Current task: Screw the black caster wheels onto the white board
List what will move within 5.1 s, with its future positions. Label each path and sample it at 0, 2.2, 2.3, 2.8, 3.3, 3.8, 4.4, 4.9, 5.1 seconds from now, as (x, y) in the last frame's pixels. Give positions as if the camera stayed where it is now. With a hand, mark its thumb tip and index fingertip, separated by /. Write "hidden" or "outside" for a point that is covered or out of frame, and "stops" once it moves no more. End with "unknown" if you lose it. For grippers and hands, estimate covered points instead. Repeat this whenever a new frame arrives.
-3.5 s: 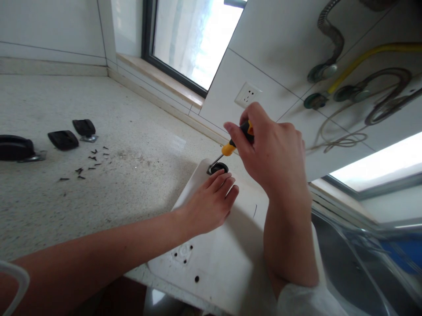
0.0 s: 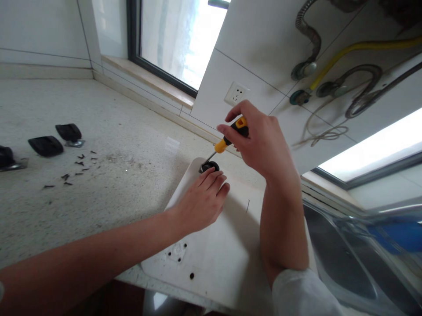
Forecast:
yellow and black screwdriver: (224, 143) hidden outside outside outside outside outside outside outside
black caster wheel: (6, 158) hidden hidden outside outside (188, 305) outside outside outside
left hand: (221, 197)/(227, 187) (37, 163)/(27, 153) (53, 159)/(42, 146) (189, 273)/(189, 230) (173, 268)/(179, 245) (177, 261)/(180, 238) (177, 262)/(184, 238) (176, 246)/(176, 209) (98, 173)/(95, 169)

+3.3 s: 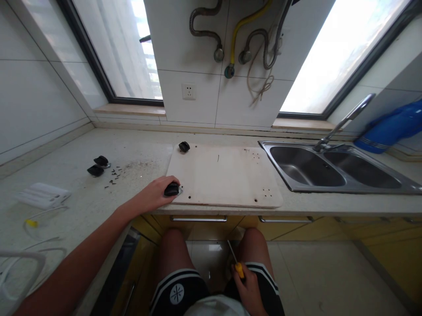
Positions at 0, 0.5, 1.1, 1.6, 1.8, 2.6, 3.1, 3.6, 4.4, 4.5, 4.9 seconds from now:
yellow and black screwdriver: (239, 269) (237, 268) (238, 268) (238, 269) (238, 269) (240, 271) (225, 252) (215, 246) (219, 254) (221, 256) (224, 260)
small dark screw: hidden hidden hidden hidden hidden hidden hidden (195, 200) (192, 217) (194, 218) (202, 222)
left hand: (177, 194)/(178, 186) (178, 191)/(179, 185) (179, 192)/(181, 184) (172, 181)/(170, 171) (126, 170)/(123, 170) (132, 171)/(131, 170) (178, 177)/(177, 176) (196, 200)/(195, 195) (192, 217)/(196, 219) (194, 220)/(198, 223) (201, 222)/(205, 223)
right hand: (232, 267)/(233, 274) (232, 266)/(233, 273) (231, 266)/(233, 274) (232, 267)/(232, 271) (232, 268)/(231, 267) (232, 270)/(233, 270) (217, 256)/(221, 262) (208, 250)/(204, 251) (214, 256)/(214, 260) (216, 258)/(215, 254) (217, 263)/(216, 265)

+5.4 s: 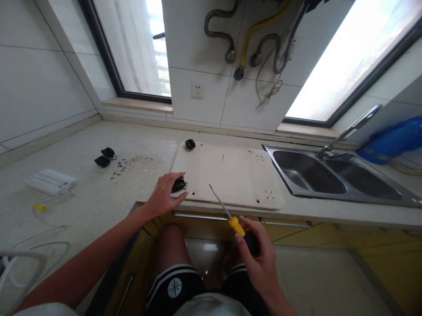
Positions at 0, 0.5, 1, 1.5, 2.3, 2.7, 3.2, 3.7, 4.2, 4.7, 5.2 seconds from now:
yellow and black screwdriver: (235, 224) (215, 183) (206, 183) (201, 180) (186, 173) (185, 167) (187, 172) (182, 169) (185, 170) (185, 165) (187, 170)
small dark screw: (211, 187) (193, 180) (185, 182) (184, 183) hidden hidden hidden hidden hidden hidden hidden
right hand: (238, 235)/(240, 220) (215, 185)/(227, 178) (205, 183)/(214, 175) (199, 180)/(206, 170) (171, 164)/(176, 156) (174, 165)/(179, 154) (174, 163)/(179, 154) (173, 171)/(175, 161) (175, 168)/(177, 159) (177, 167)/(182, 157) (178, 163)/(185, 155)

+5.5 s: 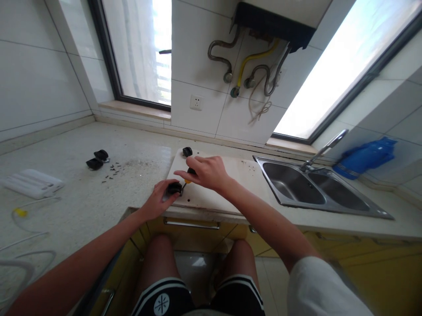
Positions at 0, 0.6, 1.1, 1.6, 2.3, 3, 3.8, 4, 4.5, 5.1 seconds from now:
yellow and black screwdriver: (189, 179) (223, 254) (222, 265) (221, 263) (221, 245) (223, 244) (223, 244) (225, 240) (231, 240) (217, 213)
small dark screw: hidden hidden hidden hidden (192, 207) (197, 206) (196, 208) (200, 203) (210, 200) (187, 192)
left hand: (177, 193)/(177, 183) (175, 193)/(176, 183) (127, 175)/(122, 176) (109, 181)/(103, 182) (196, 198)/(193, 200) (198, 207)/(196, 205) (194, 209)/(197, 209) (188, 194)/(198, 189) (160, 170)/(190, 173) (172, 193)/(174, 179)
right hand: (175, 169)/(193, 168) (243, 234)/(235, 246) (239, 252)/(230, 261) (237, 250)/(229, 258) (237, 257)/(228, 247) (238, 256)/(231, 247) (232, 254)/(228, 246) (237, 250)/(229, 243) (242, 249)/(233, 244) (225, 220)/(225, 214)

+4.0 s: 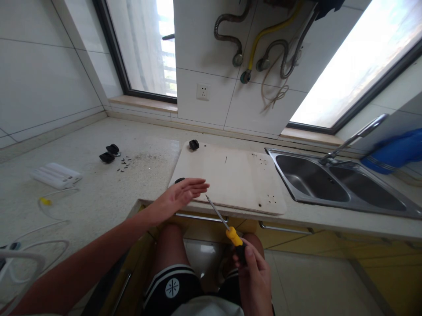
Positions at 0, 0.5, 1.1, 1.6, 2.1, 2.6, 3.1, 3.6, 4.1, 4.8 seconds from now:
yellow and black screwdriver: (233, 235) (239, 235) (225, 208) (214, 203) (188, 173) (183, 172) (185, 169) (183, 172) (185, 169) (185, 173)
small dark screw: (207, 197) (217, 194) (193, 186) (186, 189) hidden hidden hidden hidden hidden hidden
left hand: (192, 189)/(204, 183) (163, 164)/(195, 167) (178, 187)/(180, 172) (181, 188)/(183, 174) (182, 189)/(184, 174) (183, 188)/(184, 175) (183, 188)/(184, 177) (182, 187)/(184, 174) stops
right hand: (245, 246)/(237, 238) (250, 245)/(242, 239) (232, 216)/(233, 209) (220, 209)/(222, 203) (185, 177)/(178, 164) (182, 174)/(180, 163) (175, 174)/(179, 164) (176, 176)/(168, 163) (179, 175)/(172, 157) (179, 177)/(168, 154)

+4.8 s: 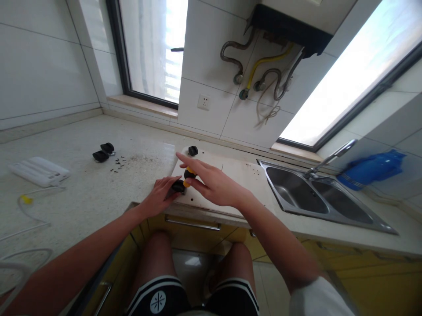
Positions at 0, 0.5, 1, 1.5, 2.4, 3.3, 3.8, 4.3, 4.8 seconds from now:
yellow and black screwdriver: (189, 177) (190, 179) (191, 175) (191, 177) (188, 179) (190, 185) (200, 195) (226, 255) (210, 292)
left hand: (178, 192)/(181, 178) (178, 192)/(182, 179) (178, 192)/(181, 178) (178, 192)/(181, 178) (178, 191)/(182, 177) (179, 190)/(182, 177) (181, 192)/(182, 180) (124, 170)/(117, 172) (122, 170)/(118, 170)
right hand: (183, 181)/(174, 158) (182, 178)/(176, 163) (184, 178)/(179, 164) (183, 178)/(178, 164) (181, 181)/(184, 170) (176, 181)/(197, 172) (199, 186)/(210, 187) (250, 264)/(240, 254) (231, 295)/(219, 287)

